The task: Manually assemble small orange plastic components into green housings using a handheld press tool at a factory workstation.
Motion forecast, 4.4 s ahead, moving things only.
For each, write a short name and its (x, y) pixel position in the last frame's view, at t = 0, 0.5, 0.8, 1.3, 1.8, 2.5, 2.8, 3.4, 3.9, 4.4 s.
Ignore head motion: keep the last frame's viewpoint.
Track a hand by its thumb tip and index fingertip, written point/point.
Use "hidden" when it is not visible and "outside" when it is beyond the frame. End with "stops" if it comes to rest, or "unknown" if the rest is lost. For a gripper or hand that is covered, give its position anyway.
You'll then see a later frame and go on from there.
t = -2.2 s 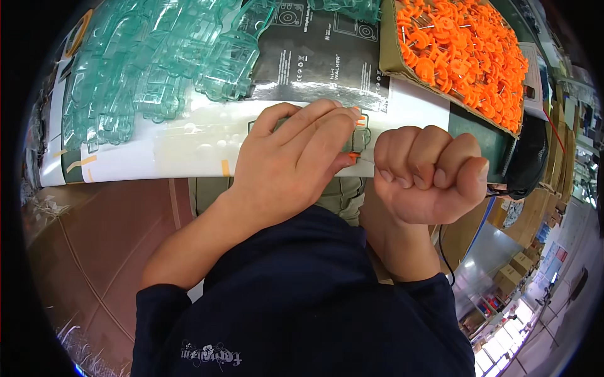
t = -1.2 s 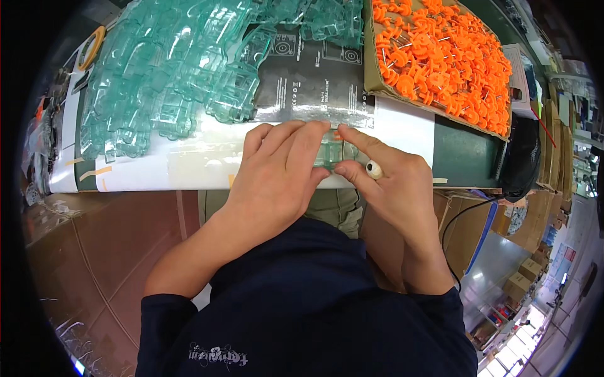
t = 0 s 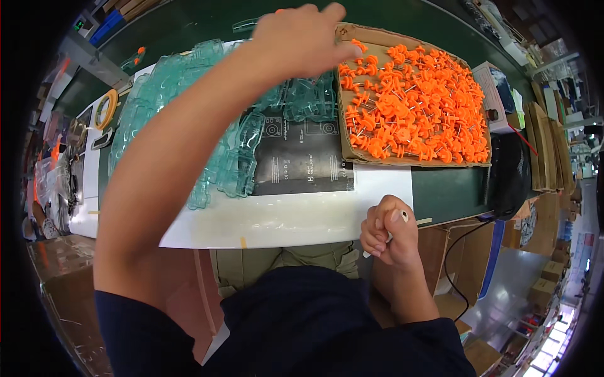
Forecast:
white handheld tool with metal tip: (389, 232) (404, 227) (412, 132) (404, 136) (400, 211) (372, 227) (376, 230) (359, 212) (344, 196) (357, 218)
clear green plastic housing: (260, 23) (147, 67) stops
metal axle with orange wheels: (280, 11) (160, 51) stops
clear green plastic housing: hidden (319, 181) (317, 218) (313, 210) (311, 219) (312, 216) stops
metal axle with orange wheels: hidden hidden hidden (362, 145) (337, 221) (340, 222) (342, 206) (339, 210) stops
left hand: (321, 43)/(326, 23) (320, 203)/(344, 185) (309, 234)/(330, 214) (314, 214)/(318, 183) (335, 237)/(333, 197) (336, 233)/(337, 204) (339, 217)/(343, 190) (335, 220)/(336, 191) (338, 220)/(337, 191) (329, 225)/(336, 197)
right hand: (393, 211)/(380, 228) (398, 200)/(395, 215) (397, 127)/(398, 133) (373, 142)/(379, 130) (382, 201)/(378, 200) (466, 191)/(441, 229) (464, 189)/(439, 223) (428, 174)/(403, 206) (413, 158)/(395, 196) (435, 193)/(412, 224)

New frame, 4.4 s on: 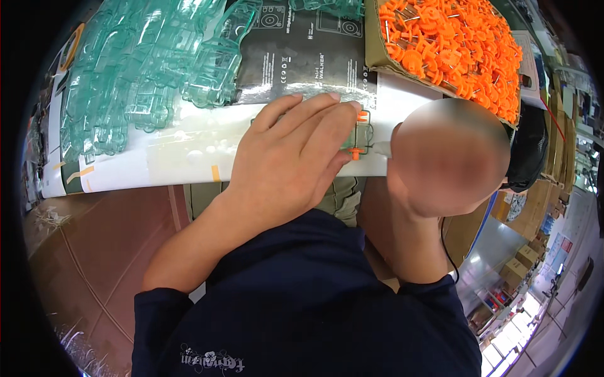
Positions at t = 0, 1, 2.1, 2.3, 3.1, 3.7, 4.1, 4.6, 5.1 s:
white handheld tool with metal tip: (383, 148) (422, 152) (415, 168) (410, 166) (406, 27) (477, 91) (429, 151) (420, 169) (411, 162)
metal axle with orange wheels: (359, 135) (356, 136) outside stops
clear green plastic housing: hidden hidden hidden hidden (302, 132) (312, 143) stops
metal axle with orange wheels: hidden hidden hidden hidden hidden (418, 69) (365, 138) (363, 157) (369, 168)
left hand: (337, 154)/(354, 115) (333, 157)/(348, 105) (207, 24)/outside (198, 39)/outside (300, 163)/(318, 122) (316, 167)/(331, 149) (319, 138)/(336, 106) (349, 184)/(364, 125) (351, 190)/(370, 130)
right hand: (492, 139)/(457, 170) (398, 143)/(388, 138) (394, 154)/(394, 141) (391, 155)/(392, 142) (404, 27)/(407, 20) (435, 70)/(441, 59) (381, 131)/(387, 116) (533, 153)/(490, 184) (542, 166)/(499, 201)

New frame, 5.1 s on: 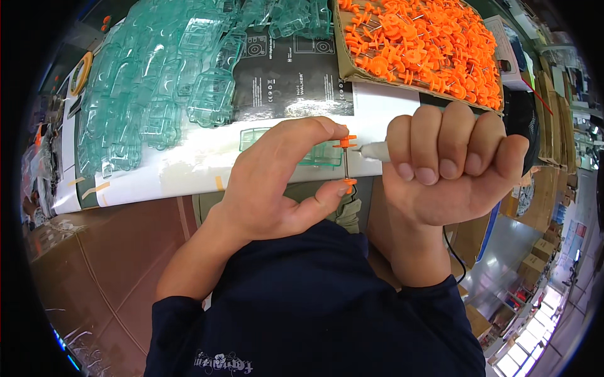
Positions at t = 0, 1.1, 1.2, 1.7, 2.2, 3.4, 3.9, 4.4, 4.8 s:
white handheld tool with metal tip: (379, 151) hidden hidden (354, 160) (337, 159) (382, 165) (385, 163) (394, 159) (407, 57)
clear green plastic housing: (293, 146) (295, 149) (293, 149) (294, 148) (290, 145) outside outside stops
metal axle with orange wheels: (347, 163) (327, 149) (326, 148) (329, 145) (328, 143) outside outside outside outside
clear green plastic housing: (215, 83) (215, 83) (215, 83) (215, 83) (215, 83) (215, 83) (215, 83) (212, 94) (316, 148)
left hand: (337, 187)/(340, 129) (319, 164)/(330, 128) (319, 163)/(329, 128) (321, 162)/(327, 131) (326, 161)/(326, 132) outside (221, 92)/(226, 61) (226, 113)/(232, 79) (293, 176)/(328, 143)
right hand: (511, 130)/(471, 172) (445, 104)/(409, 140) (437, 90)/(405, 133) (451, 115)/(418, 155) (437, 129)/(400, 169) (363, 157)/(366, 146) (365, 152)/(366, 143) (370, 151)/(369, 144) (393, 56)/(393, 55)

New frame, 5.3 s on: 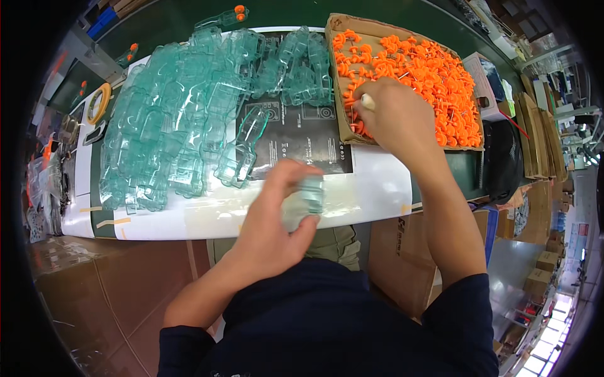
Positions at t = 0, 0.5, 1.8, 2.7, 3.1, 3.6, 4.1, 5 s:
white handheld tool with metal tip: (367, 102) (392, 170) (361, 204) hidden hidden hidden (320, 209) (366, 217)
clear green plastic housing: (304, 198) (291, 198) (286, 204) (282, 203) (282, 202) (280, 203) (280, 200) (277, 34)
metal axle with orange wheels: hidden (336, 182) (315, 202) (303, 200) (302, 197) (300, 197) (303, 195) (306, 28)
left hand: (311, 219)/(315, 173) (321, 203)/(324, 157) (311, 212)/(319, 181) (307, 210)/(311, 178) (306, 212)/(309, 175) (307, 209)/(308, 175) (311, 210)/(310, 185) (294, 49)/(310, 17)
right hand: (365, 109)/(367, 103) (351, 164)/(353, 155) (461, 168)/(431, 203) (410, 151)/(377, 189) (393, 135)/(373, 176) (372, 130)/(364, 174) (394, 174)/(377, 210) (425, 166)/(413, 192)

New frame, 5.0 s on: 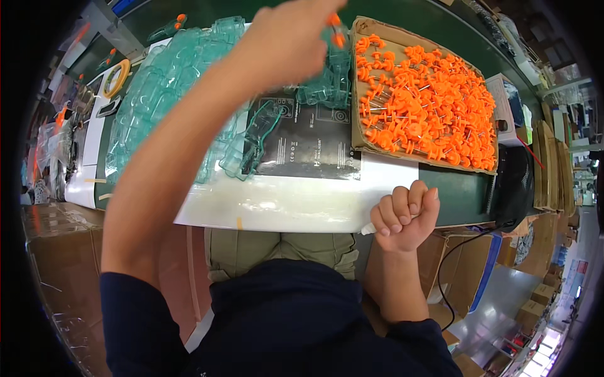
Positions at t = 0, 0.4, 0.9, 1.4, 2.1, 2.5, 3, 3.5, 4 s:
white handheld tool with metal tip: (371, 228) (373, 226) (372, 226) (376, 224) (383, 105) (362, 114) (375, 131) (376, 129) (413, 109)
clear green plastic housing: (307, 33) (277, 2) (277, 2) (277, 2) (277, 2) (245, 7) (228, 11) (228, 18) (222, 12)
metal axle with orange wheels: (336, 30) (292, 5) (292, 5) (292, 5) (292, 5) (255, 7) (235, 10) (244, 15) (239, 7)
clear green plastic housing: (252, 139) (266, 123) (300, 160) (332, 204) (324, 197) (308, 197) stops
left hand: (322, 50)/(342, 21) (262, 154)/(272, 122) (311, 185)/(306, 128) (330, 227)/(351, 199) (313, 216)/(322, 196) (256, 3)/outside (212, 14)/outside (216, 22)/outside (218, 13)/outside
right hand: (437, 186)/(421, 211) (433, 186)/(417, 211) (434, 186)/(416, 210) (437, 178)/(423, 202) (384, 111)/(385, 101) (376, 117)/(380, 104) (385, 132)/(385, 117) (393, 128)/(391, 123) (410, 117)/(414, 112)

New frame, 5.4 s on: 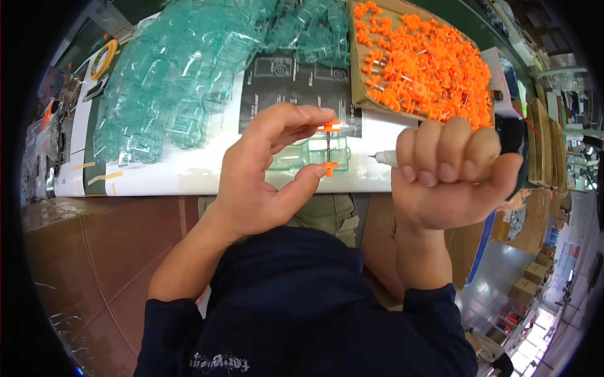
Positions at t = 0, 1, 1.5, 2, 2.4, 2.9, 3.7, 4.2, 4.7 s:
white handheld tool with metal tip: (389, 157) (378, 169) hidden hidden hidden (348, 170) (361, 171) (367, 171) (377, 169)
metal axle with orange wheels: (328, 148) (339, 157) (336, 160) (337, 159) (336, 159) (337, 159) (339, 159) (335, 157) (331, 156)
left hand: (310, 171)/(308, 111) (325, 175)/(339, 133) (321, 174)/(336, 137) (323, 172)/(335, 139) (325, 173)/(335, 138) (326, 172)/(335, 142) (328, 173)/(336, 144) (307, 177)/(318, 138) (303, 165)/(318, 128)
right hand: (498, 156)/(451, 178) (482, 151)/(453, 182) (438, 129)/(409, 160) (416, 102)/(395, 141) (400, 93)/(384, 135) (435, 141)/(410, 176) (407, 135)/(389, 173) (343, 169)/(349, 141) (358, 170)/(362, 149)

